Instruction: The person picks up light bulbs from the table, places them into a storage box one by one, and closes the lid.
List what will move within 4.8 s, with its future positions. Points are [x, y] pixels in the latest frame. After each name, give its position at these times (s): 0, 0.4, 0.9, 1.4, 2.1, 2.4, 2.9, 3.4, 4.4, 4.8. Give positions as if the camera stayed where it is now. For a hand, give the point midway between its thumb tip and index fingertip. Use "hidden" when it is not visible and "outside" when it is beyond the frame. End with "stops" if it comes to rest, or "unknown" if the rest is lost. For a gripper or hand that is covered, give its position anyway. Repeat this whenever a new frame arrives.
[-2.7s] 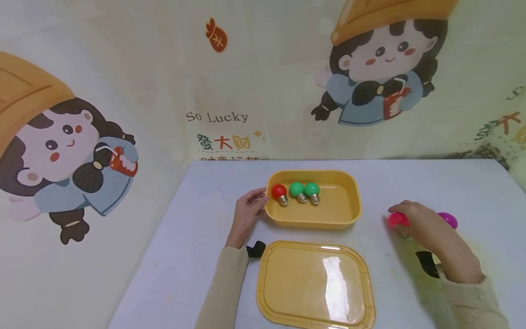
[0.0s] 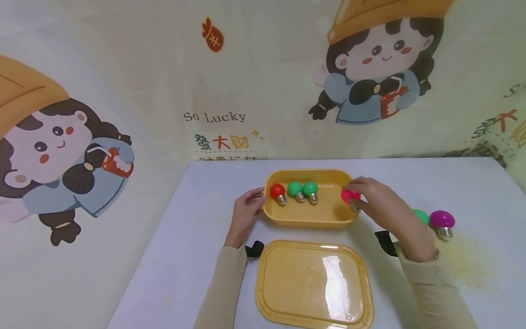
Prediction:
pink light bulb: [351, 198] [338, 199] [327, 203] [322, 207] stops
right hand: [349, 199] [336, 204] [325, 206] [319, 209] [316, 208] [317, 208] [330, 206] [346, 207] [395, 212] [408, 217]

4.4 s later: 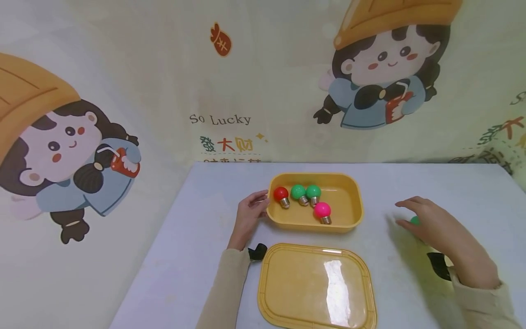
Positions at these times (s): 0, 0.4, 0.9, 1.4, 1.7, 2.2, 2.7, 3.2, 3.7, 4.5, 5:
green light bulb: [415, 221] [415, 221] [422, 225] [423, 224] [417, 219] [403, 211] [385, 204] [371, 202] [358, 200] [341, 204] [338, 206]
right hand: [399, 217] [412, 221] [419, 227] [419, 226] [413, 221] [399, 213] [382, 206] [366, 204] [355, 203] [338, 209] [335, 210]

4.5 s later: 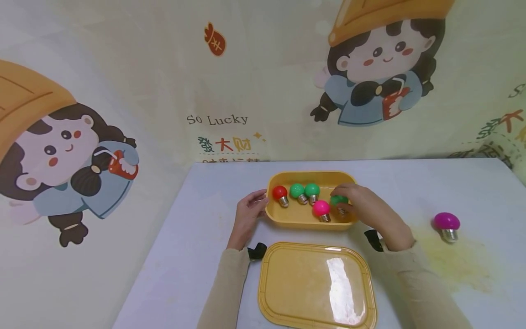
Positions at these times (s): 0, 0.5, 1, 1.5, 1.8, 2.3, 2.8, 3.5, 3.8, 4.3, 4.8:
right hand: [337, 207] [334, 208] [334, 208] [339, 203] [349, 203] [372, 203] [396, 208] [425, 215] [432, 218] [441, 223] [442, 223]

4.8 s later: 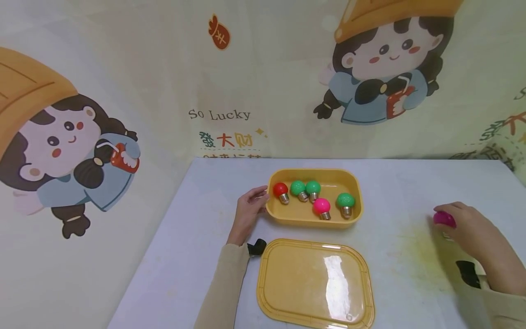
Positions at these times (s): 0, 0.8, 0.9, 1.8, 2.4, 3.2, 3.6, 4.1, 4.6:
purple light bulb: [445, 220] [417, 208] [413, 206] [375, 197] [358, 192] [340, 190] [335, 190] [331, 192] [328, 193]
right hand: [442, 223] [413, 211] [409, 210] [372, 200] [355, 196] [338, 194] [334, 194] [329, 194] [325, 196]

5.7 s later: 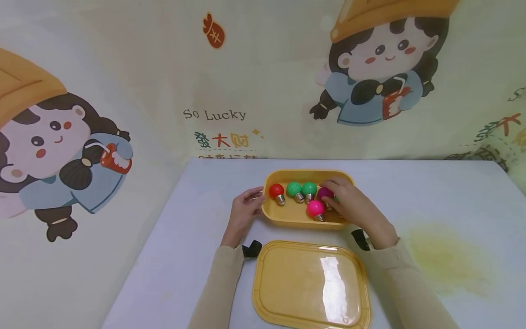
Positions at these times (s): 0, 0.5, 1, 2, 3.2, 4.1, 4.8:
left hand: [265, 194] [264, 195] [259, 205] [260, 226] [266, 247] [264, 248] [265, 241]
right hand: [324, 196] [332, 198] [343, 208] [363, 231] [351, 256] [353, 255] [354, 249]

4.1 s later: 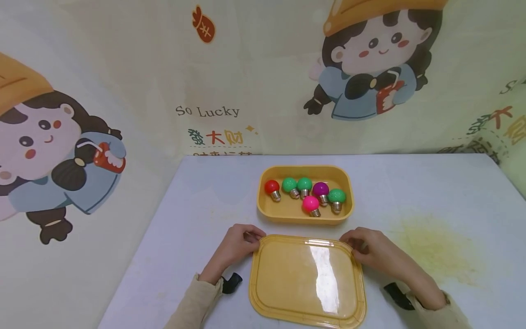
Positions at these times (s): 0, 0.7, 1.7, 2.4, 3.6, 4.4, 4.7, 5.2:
yellow plastic box lid: [307, 280] [308, 274] [310, 266] [311, 244] [312, 208] [313, 191] stops
left hand: [260, 245] [260, 238] [262, 235] [260, 223] [259, 203] [256, 188] [255, 187] [253, 185]
right hand: [347, 251] [349, 244] [350, 236] [356, 222] [369, 204] [375, 188] stops

